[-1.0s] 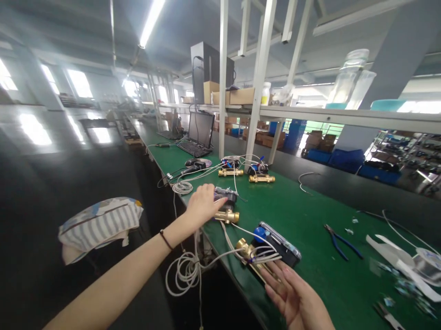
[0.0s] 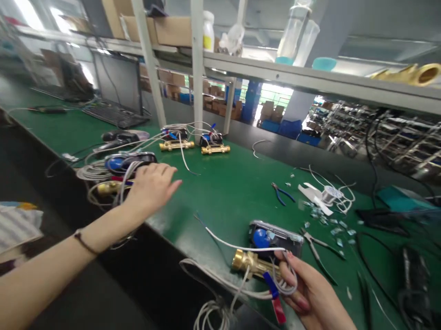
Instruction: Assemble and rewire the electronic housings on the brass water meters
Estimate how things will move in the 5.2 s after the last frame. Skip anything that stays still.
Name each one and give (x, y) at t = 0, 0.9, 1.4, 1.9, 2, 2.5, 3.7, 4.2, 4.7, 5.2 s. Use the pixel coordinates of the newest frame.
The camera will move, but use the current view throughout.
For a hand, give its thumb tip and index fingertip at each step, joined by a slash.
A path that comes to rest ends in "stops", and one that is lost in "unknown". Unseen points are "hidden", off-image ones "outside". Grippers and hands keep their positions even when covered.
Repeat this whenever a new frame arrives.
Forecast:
brass water meter with black housing: (269, 255) (275, 265) (280, 272) (286, 274) (285, 272) (293, 282) (294, 277) (294, 278) (286, 271) (282, 273)
brass water meter with black housing: (125, 174) (145, 172) stops
clear housing lid with circuit board: (276, 231) (278, 238) (283, 243) (291, 243) (292, 243) (306, 255) (299, 250) (299, 250) (293, 242) (284, 237)
green-handled side cutters: (317, 246) (317, 246) (317, 246) (317, 246) (317, 246) (324, 238) (306, 260) (301, 257) (307, 264) (296, 250)
right hand: (288, 252)/(273, 257) (315, 277)/(307, 253) (309, 283)/(307, 260) (314, 278)/(316, 258) (326, 269)/(327, 258) (341, 250)/(341, 257) (350, 294)/(324, 262) (338, 292)/(319, 262) (340, 296)/(322, 259) (325, 272)/(314, 248)

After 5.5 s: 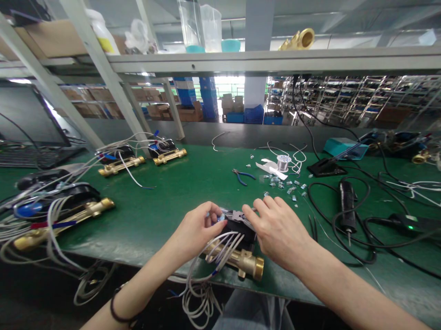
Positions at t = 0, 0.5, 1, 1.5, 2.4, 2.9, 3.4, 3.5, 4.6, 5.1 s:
brass water meter with black housing: (234, 246) (234, 245) (235, 244) (232, 242) (239, 253) (240, 254) (239, 251) (239, 253) (237, 246) (236, 244)
clear housing lid with circuit board: (233, 214) (232, 214) (241, 217) (238, 217) (238, 223) (238, 226) (238, 223) (238, 225) (234, 220) (233, 218)
green-handled side cutters: (245, 219) (249, 220) (287, 236) (288, 247) (264, 238) (262, 241) (263, 237) (262, 240) (280, 212) (268, 199)
left hand: (226, 221)/(221, 220) (226, 219)/(220, 219) (232, 215)/(225, 214) (246, 174)/(243, 170) (230, 231)/(226, 223) (229, 235)/(225, 225) (230, 233)/(226, 227) (230, 234)/(225, 228) (229, 224)/(221, 219) (227, 223)/(221, 218)
right hand: (256, 219)/(245, 208) (262, 229)/(250, 213) (299, 250)/(286, 228) (299, 262)/(289, 240) (279, 252)/(275, 243) (280, 263)/(274, 265) (280, 258)/(274, 249) (279, 258)/(274, 253) (280, 220)/(288, 213) (269, 202)/(275, 197)

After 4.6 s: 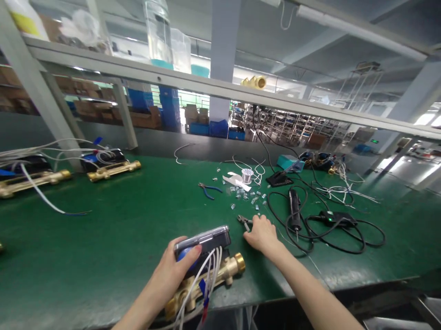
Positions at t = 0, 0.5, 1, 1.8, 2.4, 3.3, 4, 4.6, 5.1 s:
green-handled side cutters: (246, 223) (235, 212) (237, 216) stops
black tweezers: (271, 230) (271, 230) (268, 231) (235, 228) (228, 240) (214, 237) (207, 243) (219, 237) (231, 236)
right hand: (247, 230)/(253, 223) (236, 215)/(241, 209) (274, 235)/(277, 239) (243, 232)/(242, 231) (242, 247)/(239, 251) (234, 237)/(222, 238) (226, 252)/(218, 252) (237, 245)/(227, 243) (244, 235)/(237, 236)

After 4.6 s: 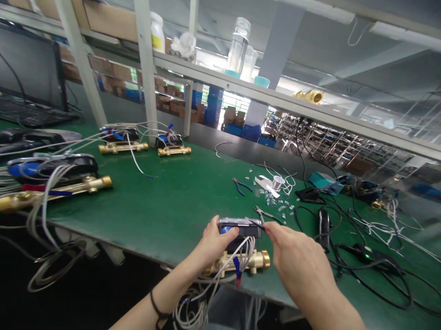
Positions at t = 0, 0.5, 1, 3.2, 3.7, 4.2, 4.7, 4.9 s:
brass water meter with black housing: (239, 248) (238, 249) (238, 249) hidden (231, 240) (234, 239) (236, 240) (239, 237)
clear housing lid with circuit board: (240, 222) (240, 222) (240, 221) hidden (237, 203) (243, 203) (242, 207) (246, 205)
black tweezers: (259, 225) (265, 229) (261, 228) (242, 221) (253, 210) (262, 200) (292, 245) (294, 249)
right hand: (274, 237)/(263, 233) (277, 233)/(269, 232) (274, 234)/(265, 235) (251, 234)/(248, 237) (248, 206)/(245, 208) (265, 205)/(265, 213) (298, 247)/(296, 251) (270, 216)/(273, 204)

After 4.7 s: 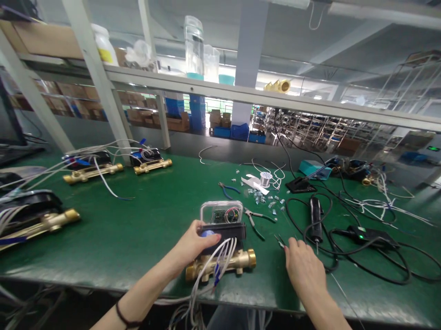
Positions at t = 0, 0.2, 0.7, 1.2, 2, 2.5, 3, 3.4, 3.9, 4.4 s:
brass water meter with black housing: (223, 249) (224, 246) (182, 241) (187, 254) (184, 252) stops
clear housing lid with circuit board: (222, 214) (223, 212) (231, 222) (227, 267) (232, 259) stops
black tweezers: (281, 243) (283, 247) (288, 261) (288, 261) (285, 248) (272, 261) (264, 266) (263, 267) (257, 259) (257, 256)
left hand: (222, 234)/(210, 228) (220, 246)/(206, 230) (188, 249)/(186, 240) (190, 274)/(188, 261) (248, 292)/(254, 281) (254, 290)/(257, 275) (256, 286)/(258, 273) (251, 286)/(257, 273) stops
right hand: (288, 244)/(287, 248) (250, 219)/(252, 205) (239, 232)/(238, 231) (243, 265)/(241, 266) (298, 260)/(297, 263) (282, 274)/(277, 268) (280, 286)/(265, 273) (280, 293)/(265, 276) (277, 273)/(261, 265) (277, 270)/(262, 263)

